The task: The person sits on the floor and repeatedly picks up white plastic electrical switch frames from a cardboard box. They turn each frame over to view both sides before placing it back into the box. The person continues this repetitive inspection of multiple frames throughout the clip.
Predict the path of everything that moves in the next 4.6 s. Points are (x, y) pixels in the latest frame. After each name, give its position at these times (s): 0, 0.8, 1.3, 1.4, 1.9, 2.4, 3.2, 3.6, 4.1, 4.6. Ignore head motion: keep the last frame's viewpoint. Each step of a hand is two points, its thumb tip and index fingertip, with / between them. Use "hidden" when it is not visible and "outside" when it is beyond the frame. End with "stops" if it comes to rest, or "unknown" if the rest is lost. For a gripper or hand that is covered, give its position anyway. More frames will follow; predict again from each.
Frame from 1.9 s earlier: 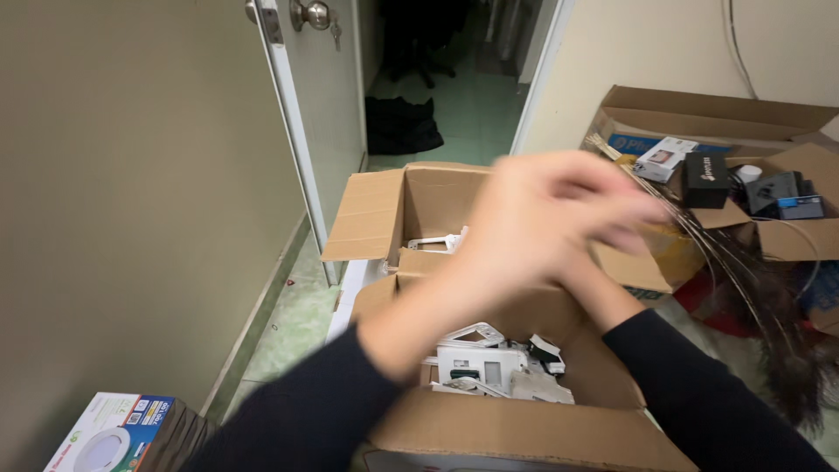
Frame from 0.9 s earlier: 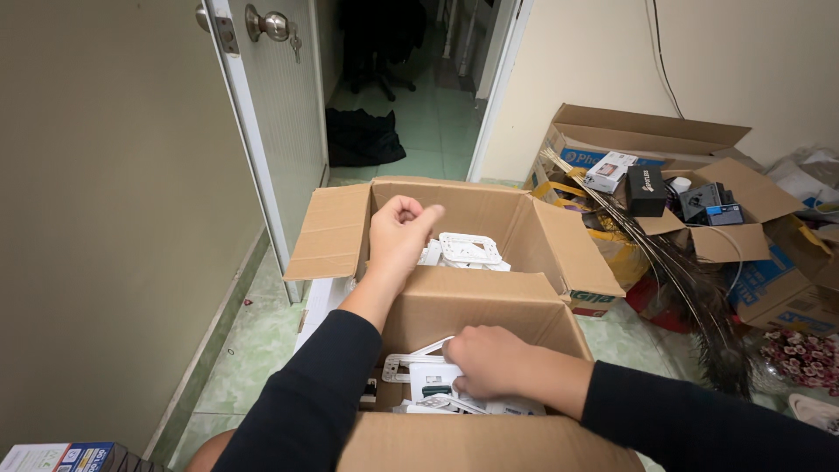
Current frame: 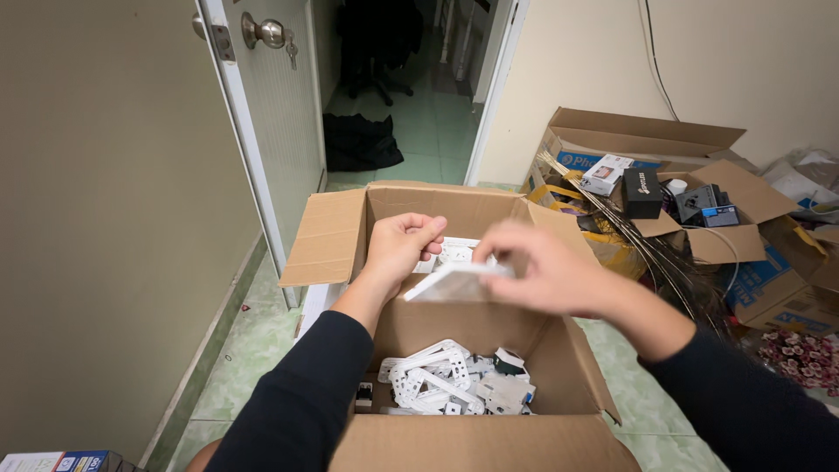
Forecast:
white two-hole switch faceplate: (456, 279) (463, 215) (465, 229) (467, 227) (459, 215) (460, 221) (479, 225) (462, 222) (460, 242) (461, 225)
left hand: (444, 221)/(439, 229) (454, 231)/(444, 209) (442, 235)/(443, 220) (443, 232)/(442, 217) (445, 227)/(438, 206) (436, 209)/(440, 209) (475, 255)/(470, 223) (450, 234)/(442, 215) (451, 247)/(452, 233) (439, 230)/(436, 227)
right hand: (486, 283)/(475, 267) (474, 228)/(486, 208) (468, 233)/(477, 216) (468, 234)/(476, 217) (488, 223)/(481, 212) (483, 226)/(476, 213) (470, 241)/(474, 220) (474, 236)/(486, 213) (451, 263)/(465, 237) (478, 226)/(477, 226)

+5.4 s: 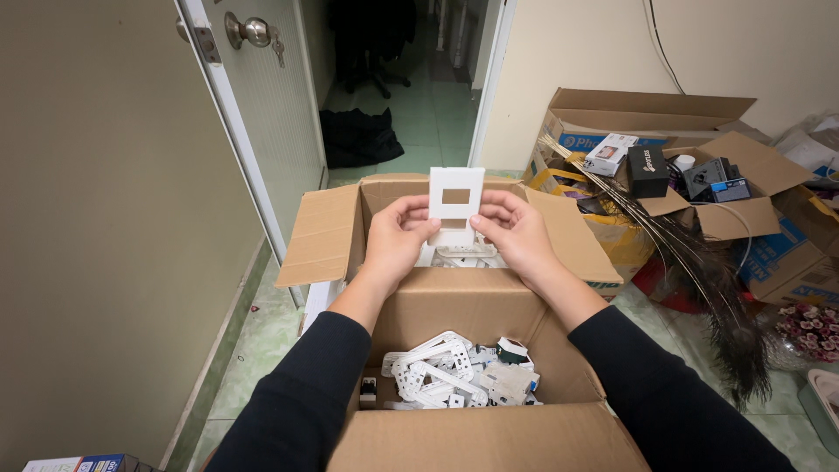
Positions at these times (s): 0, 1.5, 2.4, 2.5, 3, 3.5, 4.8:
white two-hole switch faceplate: (455, 210) (453, 209) (455, 214) (454, 212) (457, 232) (455, 214) (454, 207)
left hand: (440, 224)/(432, 200) (435, 216)/(424, 201) (445, 217)/(441, 208) (442, 216)/(439, 208) (448, 230)/(459, 221) (438, 216)/(438, 211) (438, 221)/(429, 199)
right hand: (469, 220)/(475, 196) (471, 218)/(474, 199) (472, 220)/(468, 206) (472, 220)/(469, 205) (451, 251)/(457, 228) (473, 217)/(471, 214) (471, 219)/(481, 199)

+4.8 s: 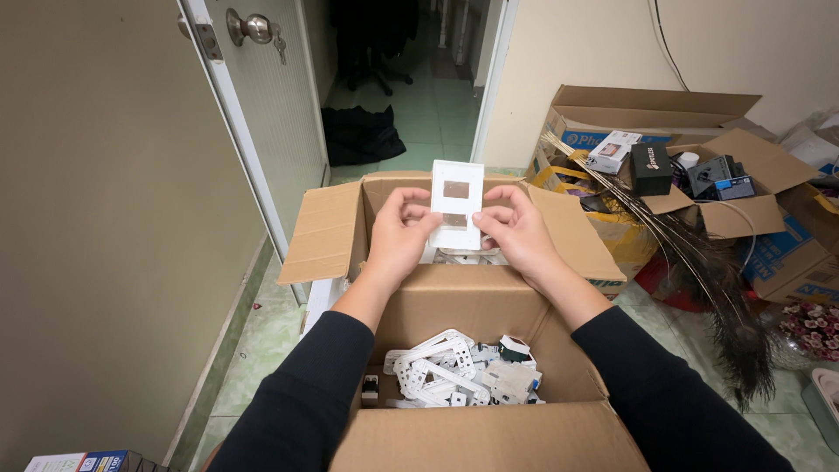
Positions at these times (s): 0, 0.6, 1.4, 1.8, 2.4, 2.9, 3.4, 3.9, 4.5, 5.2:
white two-hole switch faceplate: (456, 205) (460, 205) (470, 213) (463, 211) (451, 227) (462, 223) (458, 242) stops
white perforated switch mounting frame: (433, 363) (433, 363) (433, 363) (433, 363) (433, 363) (433, 363) (433, 363) (433, 363) (429, 363) (454, 205)
left hand: (440, 218)/(431, 197) (428, 192)/(439, 203) (478, 243)/(467, 202) (467, 226)/(453, 201) (448, 231)/(449, 211) (443, 217)/(431, 215) (431, 213)/(419, 213) (434, 219)/(425, 217) (434, 222)/(428, 219) (438, 219)/(440, 208)
right hand: (474, 216)/(484, 197) (490, 204)/(472, 203) (476, 231)/(474, 209) (472, 227)/(480, 203) (449, 253)/(457, 220) (477, 224)/(473, 215) (466, 229)/(459, 213) (422, 324)/(415, 322) (437, 357)/(442, 353) (470, 210)/(465, 198)

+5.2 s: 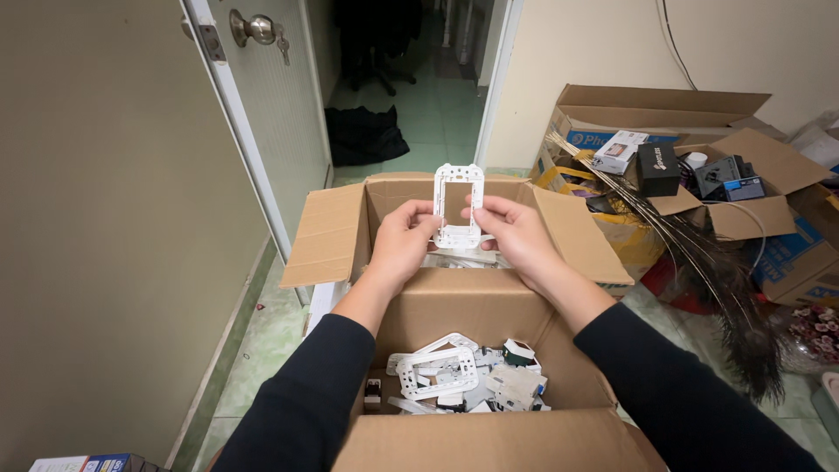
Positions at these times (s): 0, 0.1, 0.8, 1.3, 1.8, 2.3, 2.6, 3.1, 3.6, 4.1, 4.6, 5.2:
white perforated switch mounting frame: (458, 207) (456, 208) (463, 218) (458, 205) (463, 203) (461, 205) (476, 219) (459, 210) (462, 215) (472, 206) (466, 206) (465, 206)
left hand: (441, 222)/(443, 210) (438, 223)/(441, 213) (440, 222)/(447, 211) (437, 209)/(437, 201) (425, 192)/(441, 203) (454, 219)/(446, 199) (480, 245)/(476, 210) (447, 221)/(440, 202) (448, 216)/(450, 210) (443, 212)/(448, 205) (443, 214)/(444, 193) (446, 216)/(447, 193)
right hand: (473, 212)/(468, 200) (469, 223)/(467, 204) (472, 220)/(475, 205) (482, 218)/(479, 201) (480, 213)/(477, 200) (471, 226)/(480, 202) (464, 239)/(471, 210) (466, 226)/(472, 205) (467, 225)/(473, 209) (490, 206)/(481, 199) (477, 219)/(487, 191) (479, 217)/(486, 194)

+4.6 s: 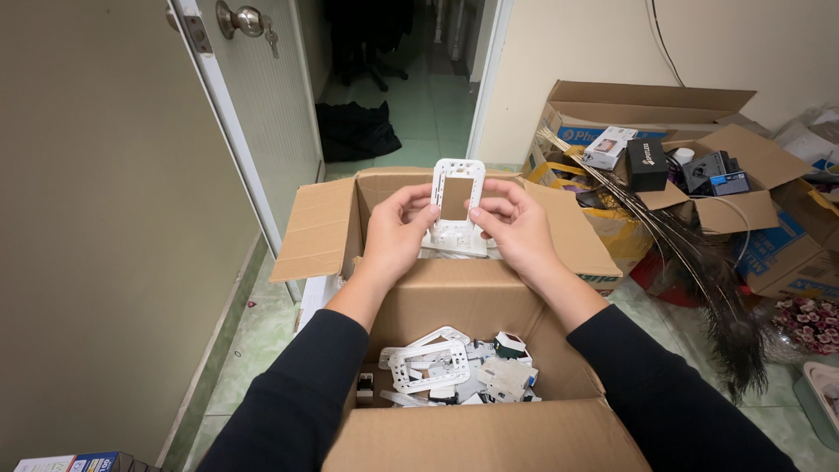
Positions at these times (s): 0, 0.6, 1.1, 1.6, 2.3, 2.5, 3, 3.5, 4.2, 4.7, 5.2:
white perforated switch mounting frame: (458, 199) (457, 199) (453, 199) (452, 207) (454, 207) (452, 206) (450, 219) (458, 205) stops
left hand: (435, 208)/(436, 187) (438, 210)/(439, 187) (425, 189)/(435, 192) (433, 214)/(423, 195) (448, 219)/(437, 198) (439, 217)/(433, 197) (439, 220)/(444, 207) (440, 211)/(438, 206) (435, 212)/(433, 194) (436, 210)/(438, 195) (424, 192)/(436, 195)
right hand: (469, 212)/(479, 185) (471, 211)/(478, 188) (469, 205)/(468, 193) (464, 220)/(469, 199) (464, 220)/(473, 198) (466, 215)/(468, 198) (450, 235)/(456, 217) (475, 209)/(473, 204) (463, 218)/(473, 192) (470, 212)/(476, 193) (474, 212)/(471, 192)

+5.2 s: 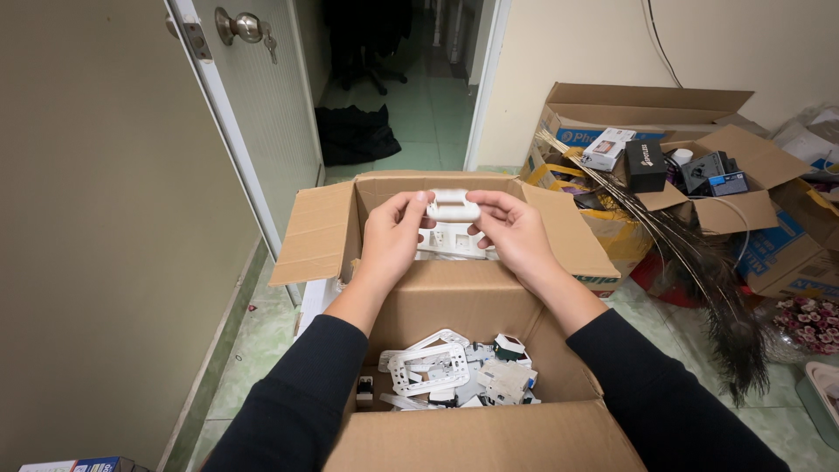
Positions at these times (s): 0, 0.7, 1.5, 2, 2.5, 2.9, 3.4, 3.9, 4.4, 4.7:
left hand: (423, 196)/(435, 199) (454, 219)/(438, 195) (440, 226)/(438, 206) (437, 210)/(437, 208) (435, 211)/(435, 194) (435, 215)/(438, 196) (435, 209)/(429, 187) (420, 191)/(435, 201) (447, 212)/(432, 190) (470, 232)/(456, 198)
right hand: (473, 215)/(469, 196) (466, 226)/(472, 205) (451, 231)/(455, 206) (476, 206)/(471, 202) (472, 211)/(472, 194) (467, 218)/(474, 198) (471, 214)/(481, 188) (475, 209)/(471, 196) (466, 222)/(470, 200) (467, 226)/(471, 202)

